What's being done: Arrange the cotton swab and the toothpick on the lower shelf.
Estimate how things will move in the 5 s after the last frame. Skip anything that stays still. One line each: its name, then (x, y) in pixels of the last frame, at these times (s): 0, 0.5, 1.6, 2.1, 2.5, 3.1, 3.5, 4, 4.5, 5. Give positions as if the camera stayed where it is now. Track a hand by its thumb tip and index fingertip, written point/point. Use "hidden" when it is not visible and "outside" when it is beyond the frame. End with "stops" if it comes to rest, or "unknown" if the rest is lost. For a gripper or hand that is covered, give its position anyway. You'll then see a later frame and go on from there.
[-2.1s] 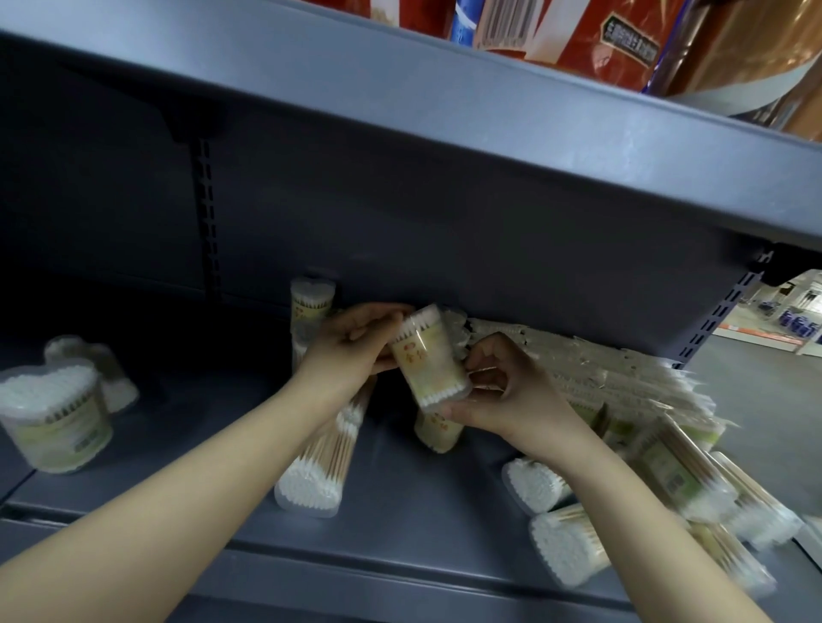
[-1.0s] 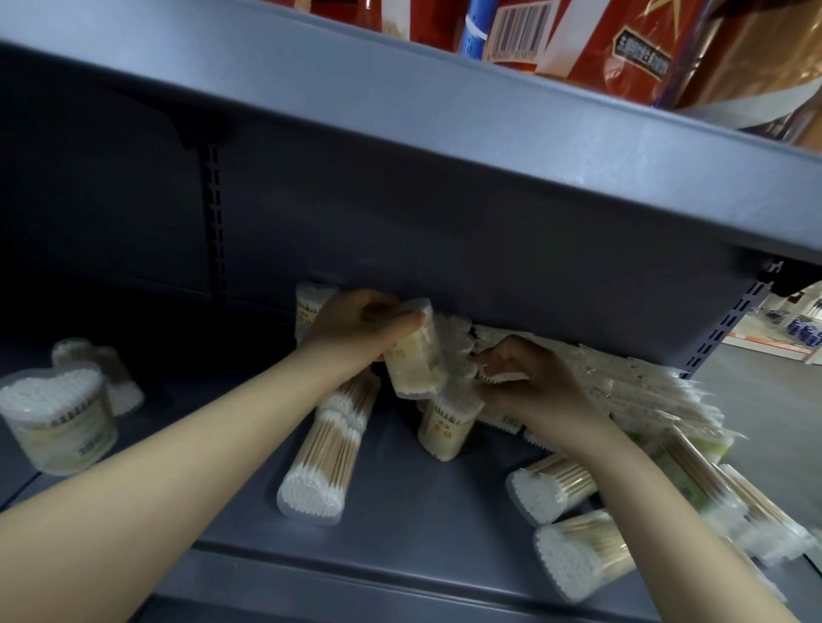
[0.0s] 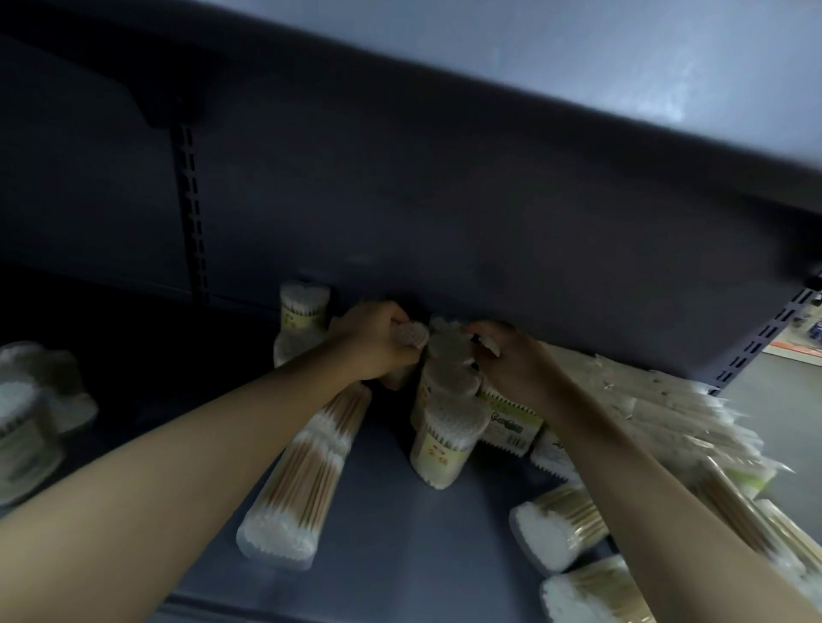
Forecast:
clear cotton swab tub with yellow label: (403, 355) (403, 357) (406, 336) (394, 334) stops
clear cotton swab tub with yellow label: (290, 502) (290, 502) (290, 502) (290, 502) (290, 502) (294, 509) (300, 522) (374, 442) (383, 389) (372, 390)
left hand: (417, 349)/(408, 316) (419, 337)/(415, 320) (411, 314)/(410, 293) (317, 315)/(329, 301) (254, 344)/(274, 332) (191, 402)/(220, 385) (203, 418)/(226, 411) (275, 463)/(290, 425) (392, 447)/(349, 364) (368, 426)/(346, 350)
right hand: (472, 339)/(461, 322) (461, 342)/(449, 313) (465, 341)/(449, 313) (434, 341)/(414, 319) (390, 367)/(374, 348) (266, 506)/(269, 462) (271, 553)/(274, 484) (364, 421)/(363, 396) (391, 365)/(404, 343) (366, 386)/(389, 346)

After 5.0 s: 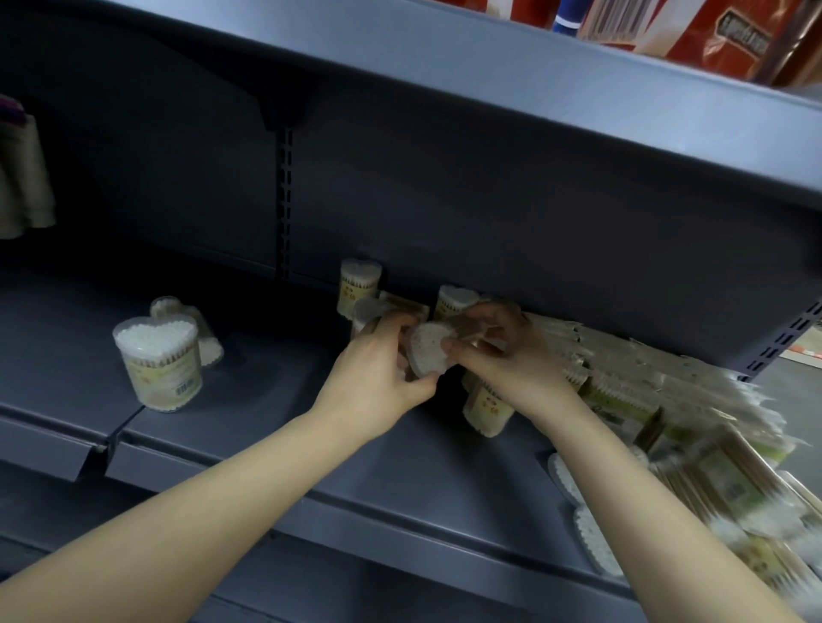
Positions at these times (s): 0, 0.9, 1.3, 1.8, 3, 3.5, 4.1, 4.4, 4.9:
clear cotton swab tub with yellow label: (441, 347) (438, 332) (430, 337) (436, 333) (422, 366) (452, 344) (450, 345) (456, 338) (460, 332)
left hand: (441, 371)/(423, 313) (406, 353)/(419, 313) (405, 342)/(404, 290) (408, 299)/(420, 289) (437, 316)/(434, 334) (466, 338)/(463, 302) (457, 335)/(454, 322) (462, 326)/(455, 324) (464, 322)/(460, 310)
right hand: (440, 340)/(457, 311) (478, 320)/(474, 321) (466, 332)/(470, 328) (452, 370)/(472, 340) (509, 354)/(498, 334) (511, 344)/(499, 329) (488, 328)/(487, 323) (489, 325)/(488, 310) (495, 326)/(491, 312)

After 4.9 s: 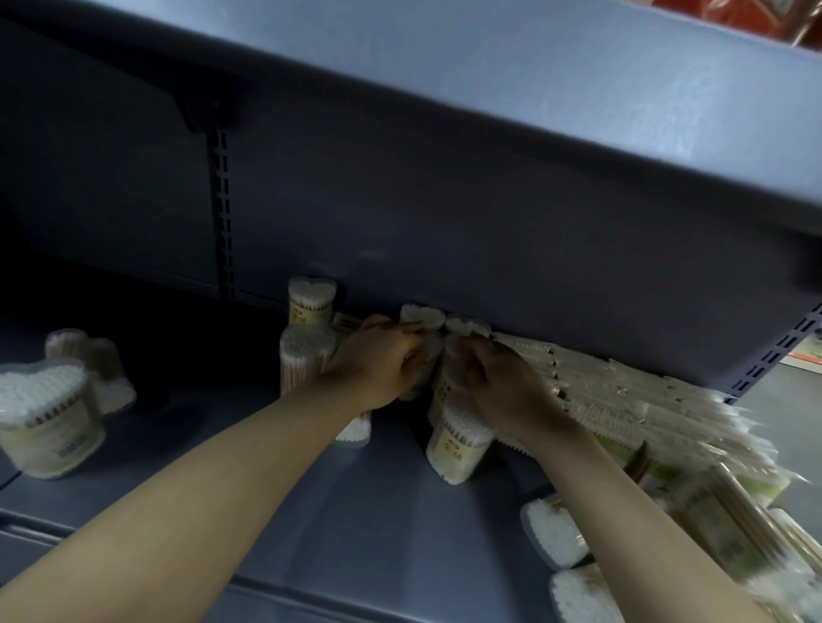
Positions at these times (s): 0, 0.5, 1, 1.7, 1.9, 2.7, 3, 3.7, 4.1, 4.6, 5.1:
clear cotton swab tub with yellow label: (420, 361) (410, 348) stops
clear cotton swab tub with yellow label: (355, 429) (355, 429) (330, 417) (336, 407) (364, 428) (408, 375) (399, 372) (385, 379) (384, 394) (383, 404) (409, 396)
left hand: (425, 349)/(423, 333) (326, 317)/(340, 303) (255, 349)/(278, 337) (239, 375)/(262, 358) (251, 383)/(274, 367) (432, 421)/(398, 386) (426, 413)/(398, 382) (421, 418)/(392, 376) (403, 423)/(382, 398) (412, 417)/(395, 344) (429, 397)/(423, 338)
right hand: (460, 353)/(457, 336) (438, 345)/(415, 317) (334, 396)/(317, 378) (357, 405)/(374, 366) (370, 379)/(387, 340) (434, 323)/(441, 295) (419, 312)/(429, 307) (398, 316)/(403, 323) (450, 308)/(438, 314) (459, 328)/(450, 328) (450, 359)/(450, 348)

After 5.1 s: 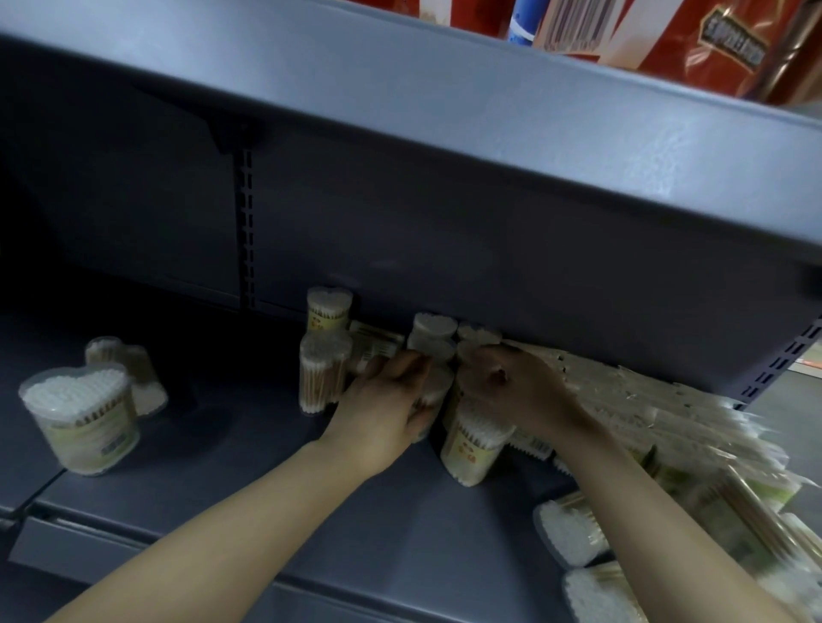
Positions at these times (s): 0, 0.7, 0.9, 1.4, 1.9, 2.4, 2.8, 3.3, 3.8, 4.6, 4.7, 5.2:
clear cotton swab tub with yellow label: (324, 371) (324, 371) (324, 371) (324, 371) (319, 372) (312, 376) (301, 378) (351, 390) (435, 419) (480, 425) (476, 420) (451, 418)
left hand: (444, 401)/(437, 345) (440, 394)/(441, 334) (429, 407)/(422, 342) (304, 394)/(317, 391) (226, 409)/(240, 409) (217, 413)/(233, 416) (225, 420)/(244, 402) (254, 424)/(263, 413) (398, 447)/(395, 426) (498, 483)/(476, 430) (494, 477)/(470, 431) (467, 457)/(444, 414)
right hand: (463, 365)/(463, 355) (460, 366)/(462, 352) (466, 367)/(471, 362) (431, 341)/(416, 314) (328, 337)/(335, 328) (297, 348)/(317, 345) (282, 357)/(305, 338) (347, 370)/(333, 332) (452, 406)/(419, 355) (493, 393)/(464, 343) (496, 381)/(465, 338) (471, 383)/(449, 337)

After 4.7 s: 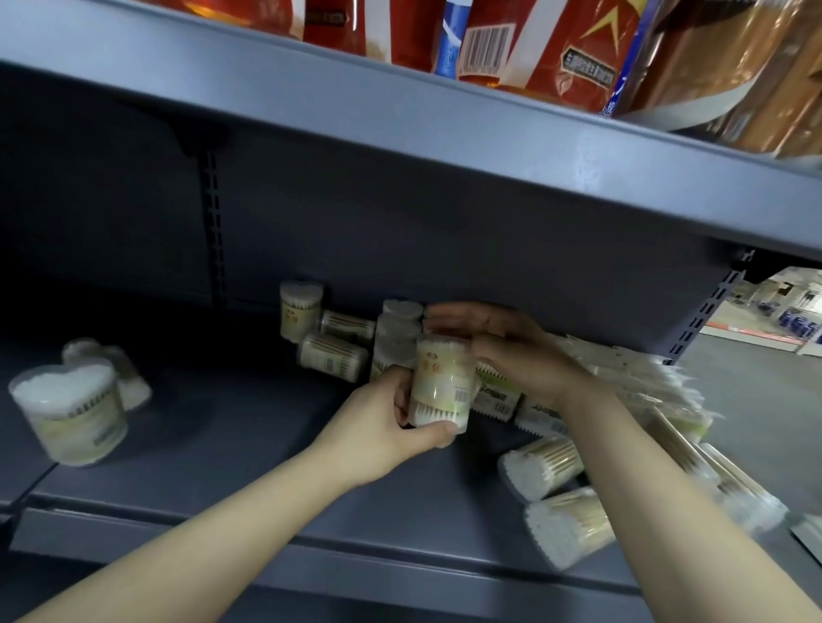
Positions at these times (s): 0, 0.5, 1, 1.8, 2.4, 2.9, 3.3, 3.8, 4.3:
clear cotton swab tub with yellow label: (442, 384) (421, 385) (380, 409) (402, 404) (398, 399) (389, 412) stops
clear cotton swab tub with yellow label: (333, 357) (333, 357) (333, 357) (333, 357) (333, 357) (333, 357) (328, 355) (317, 368) (312, 357)
left hand: (459, 428)/(437, 392) (436, 415)/(413, 380) (392, 440)/(368, 403) (414, 405)/(417, 346) (409, 419)/(387, 326) (244, 418)/(253, 389) (215, 384)/(223, 379) (243, 371)/(254, 357) (245, 375)/(256, 337)
right hand: (456, 349)/(427, 312) (435, 351)/(413, 312) (459, 352)/(431, 328) (436, 344)/(430, 329) (440, 346)/(439, 340) (363, 324)/(356, 307) (344, 359)/(353, 341) (328, 382)/(330, 354) (325, 360)/(320, 332)

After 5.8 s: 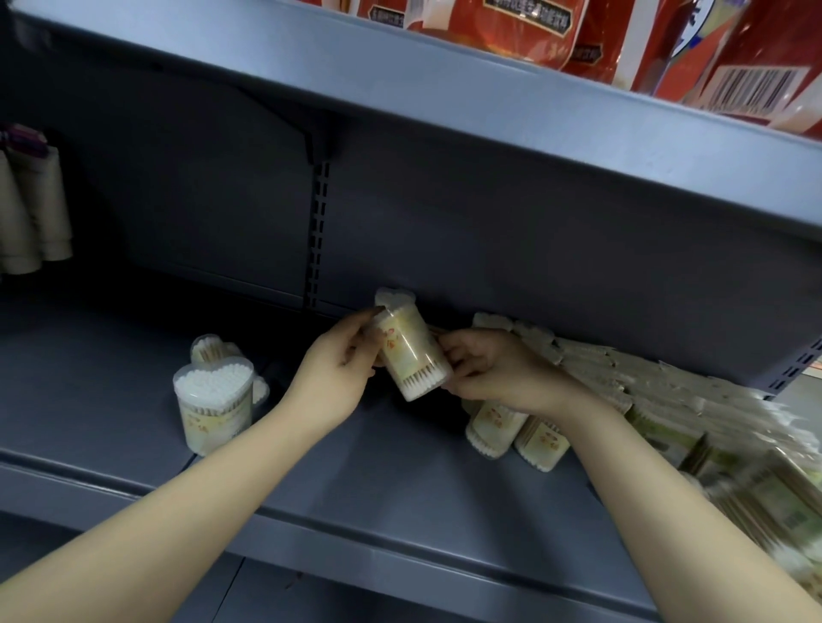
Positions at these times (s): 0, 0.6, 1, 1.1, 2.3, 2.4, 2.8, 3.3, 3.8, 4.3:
clear cotton swab tub with yellow label: (410, 352) (415, 359) (417, 365) (417, 368) (354, 351) (354, 348) (351, 346) (349, 347) (352, 348) (356, 350)
left hand: (377, 325)/(388, 305) (377, 323)/(398, 296) (406, 329)/(405, 314) (414, 338)/(405, 316) (350, 371)/(357, 328) (352, 373)/(359, 334) (354, 365)/(356, 341) (351, 367)/(357, 336) (349, 364)/(356, 329) (354, 378)/(363, 344)
right hand: (444, 386)/(421, 351) (430, 405)/(419, 333) (437, 404)/(418, 335) (438, 404)/(417, 339) (444, 339)/(442, 330) (439, 339)/(444, 336) (442, 341)/(444, 337) (440, 346)/(438, 335) (440, 347)/(438, 326) (445, 355)/(452, 329)

